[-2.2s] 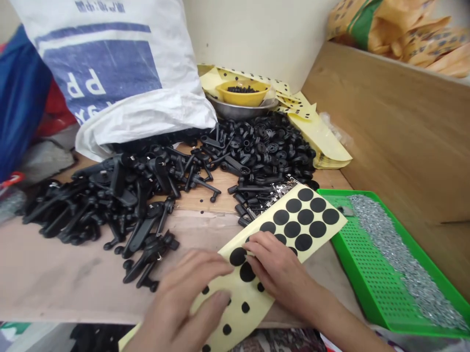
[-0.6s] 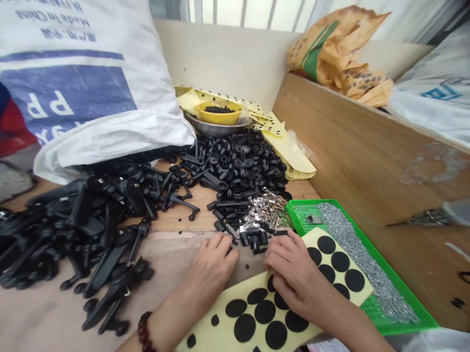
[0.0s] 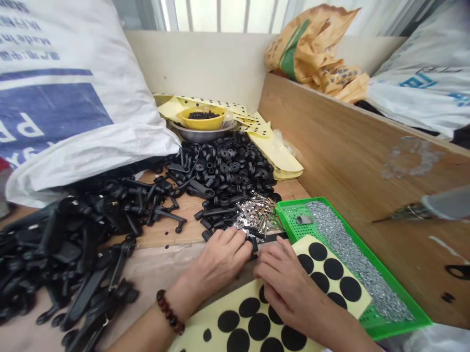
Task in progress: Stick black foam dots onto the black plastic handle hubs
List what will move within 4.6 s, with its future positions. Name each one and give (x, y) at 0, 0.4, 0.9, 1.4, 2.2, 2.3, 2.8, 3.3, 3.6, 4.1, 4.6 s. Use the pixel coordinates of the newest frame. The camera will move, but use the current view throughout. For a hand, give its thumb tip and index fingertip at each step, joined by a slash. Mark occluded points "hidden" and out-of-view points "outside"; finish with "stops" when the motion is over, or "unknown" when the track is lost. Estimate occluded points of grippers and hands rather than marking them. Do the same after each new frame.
yellow sheet of black foam dots: (257, 323) (274, 296) (273, 284) (278, 275) (281, 269) (281, 273) (262, 240) stops
left hand: (245, 255)/(245, 255) (259, 252)/(255, 249) (257, 245)/(252, 251) (254, 240)/(253, 241) (217, 202)/(221, 203) (220, 202)/(221, 201) (223, 200)/(227, 200) (227, 197)/(230, 197) (226, 192)/(232, 196) (196, 186)/(202, 179) (189, 206)/(202, 194)
right hand: (271, 279)/(261, 290) (270, 280)/(260, 288) (268, 279)/(258, 285) (264, 271)/(259, 283) (261, 272)/(252, 280) (261, 273)/(247, 276) (247, 207)/(242, 208) (236, 195)/(236, 196) (232, 191)/(235, 205) (225, 180)/(230, 189) (213, 171)/(209, 170)

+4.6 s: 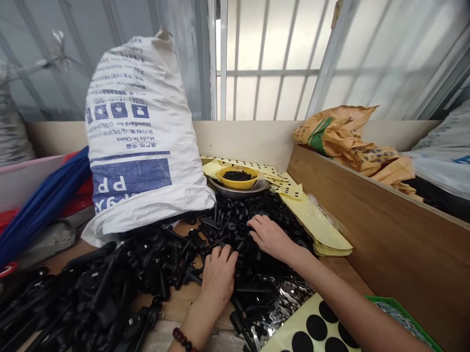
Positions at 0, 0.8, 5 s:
left hand: (225, 268)/(239, 255) (233, 269)/(230, 259) unknown
right hand: (252, 231)/(247, 229) (206, 233)/(208, 226) (209, 200)/(209, 197)

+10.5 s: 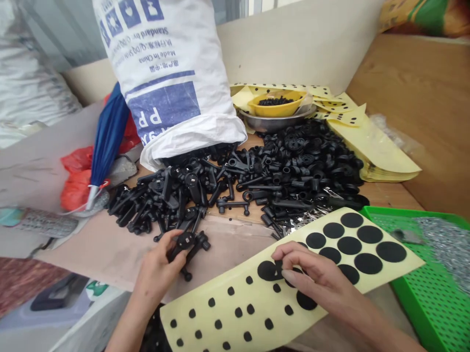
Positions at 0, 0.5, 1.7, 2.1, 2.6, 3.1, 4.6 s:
yellow sheet of black foam dots: (279, 284) (279, 284) (279, 284) (279, 284) (279, 284) (277, 297) (282, 287)
black plastic crank handle: (181, 245) (255, 264) (266, 270) (265, 270) (258, 271) (156, 339) hidden
black foam dot: (279, 268) (276, 269) (271, 269) (270, 268) (265, 270) (165, 332) hidden
black foam dot: (267, 271) (267, 271) (267, 271) (267, 271) (267, 271) (267, 271) (271, 285)
left hand: (186, 249)/(184, 234) (260, 274)/(265, 254) (266, 269)/(272, 258) (272, 268)/(272, 267) (264, 269)/(261, 266) (169, 329)/(171, 319) (237, 286)/(243, 273)
right hand: (285, 267)/(293, 282) (289, 265)/(298, 279) (281, 266)/(294, 279) (282, 269)/(292, 283) (287, 257)/(274, 254) (270, 294)/(258, 290) (283, 286)/(285, 298)

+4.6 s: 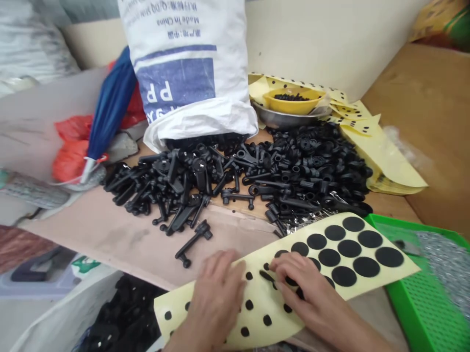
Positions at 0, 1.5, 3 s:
black plastic crank handle: (192, 242) (262, 259) (267, 263)
black foam dot: (267, 277) (277, 260) (274, 263)
left hand: (235, 275)/(242, 263) (262, 265)/(269, 250) (268, 261)/(271, 256)
right hand: (281, 279)/(283, 290) (287, 258)/(295, 269) (284, 260)/(292, 270)

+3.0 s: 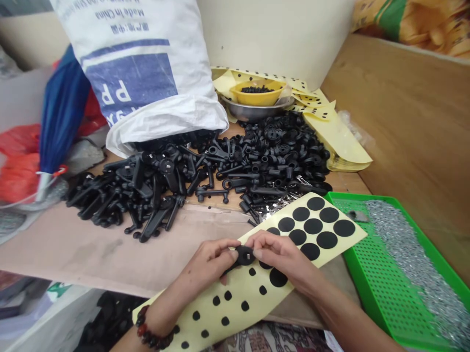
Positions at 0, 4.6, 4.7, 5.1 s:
yellow sheet of black foam dots: (253, 274) (253, 274) (257, 265) (253, 264)
black plastic crank handle: (241, 256) outside outside hidden
black foam dot: (246, 255) (85, 348) outside hidden
left hand: (240, 254)/(246, 248) outside/(117, 327) outside/(83, 333) (217, 289)/(231, 277)

